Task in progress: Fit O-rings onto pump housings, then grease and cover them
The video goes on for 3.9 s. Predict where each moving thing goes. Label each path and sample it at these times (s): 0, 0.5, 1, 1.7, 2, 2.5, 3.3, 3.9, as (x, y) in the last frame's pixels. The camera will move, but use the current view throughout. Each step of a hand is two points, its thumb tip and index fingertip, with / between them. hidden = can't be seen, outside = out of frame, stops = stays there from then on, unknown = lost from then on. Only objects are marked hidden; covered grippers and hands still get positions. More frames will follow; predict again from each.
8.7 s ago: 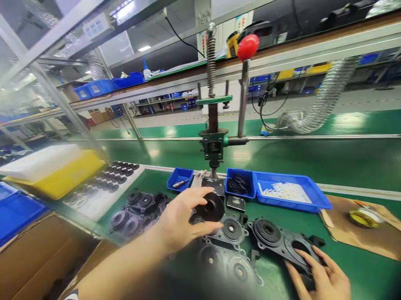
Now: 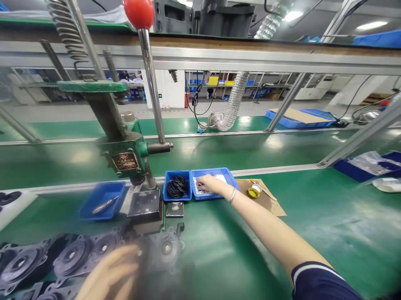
small white pin: hidden hidden (200, 179) (188, 209) (175, 239) (170, 239) (162, 239) (162, 242)
right hand: (197, 189)/(199, 187) (198, 188)/(199, 186) (198, 180)/(201, 180) (174, 243)/(175, 243) (170, 244)/(166, 242) (174, 237)/(167, 231) (163, 248)/(170, 252) (163, 246)/(169, 255)

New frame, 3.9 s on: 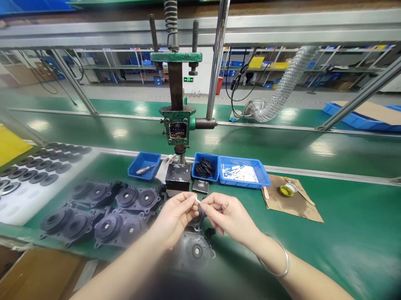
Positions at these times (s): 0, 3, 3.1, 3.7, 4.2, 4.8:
black pump housing: hidden outside outside (252, 223) (247, 220) (246, 220)
round black disc insert: hidden hidden hidden (266, 224) (257, 221) (257, 220)
small white pin: (198, 202) hidden hidden hidden (244, 211) (241, 211)
right hand: (201, 204)/(203, 213) outside outside (264, 237)/(266, 221) (257, 233)/(260, 218) (257, 232)/(260, 217)

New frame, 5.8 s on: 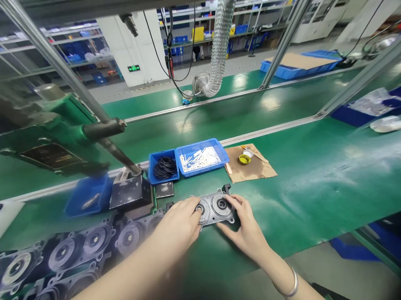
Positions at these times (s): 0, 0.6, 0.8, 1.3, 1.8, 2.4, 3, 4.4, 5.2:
small white pin: hidden hidden hidden (170, 208) (163, 205) (168, 210) (163, 211) (193, 229) hidden
small white pin: hidden hidden hidden hidden hidden (204, 152) (177, 186) (196, 229) hidden
left hand: (197, 223)/(201, 211) (182, 229)/(190, 214) (177, 219)/(182, 206) (172, 201)/(176, 216) (161, 201)/(168, 206) (167, 211)/(169, 212) (161, 210)/(166, 211) (194, 225)/(191, 229) (225, 200)/(226, 204)
right hand: (224, 220)/(226, 197) (185, 165)/(187, 163) (184, 162)/(186, 162) (172, 210)/(176, 213) (202, 154)/(203, 152) (200, 154)/(202, 153) (176, 194)/(182, 193) (199, 233)/(196, 237) (247, 209)/(243, 207)

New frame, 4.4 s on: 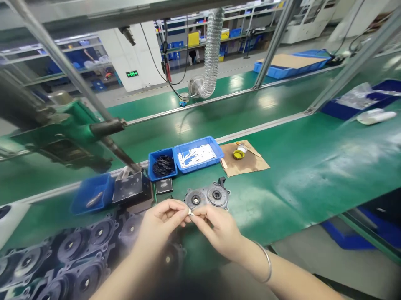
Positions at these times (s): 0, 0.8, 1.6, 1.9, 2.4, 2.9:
left hand: (190, 209)/(188, 213) (219, 189)/(221, 193) (219, 192)/(222, 194) (219, 195)/(221, 194) (220, 203)/(222, 196) (206, 200)/(215, 188)
right hand: (195, 217)/(193, 221) (241, 198)/(237, 197) (237, 198)/(233, 199) (236, 198)/(233, 199) (236, 198)/(232, 199) (233, 199)/(232, 190)

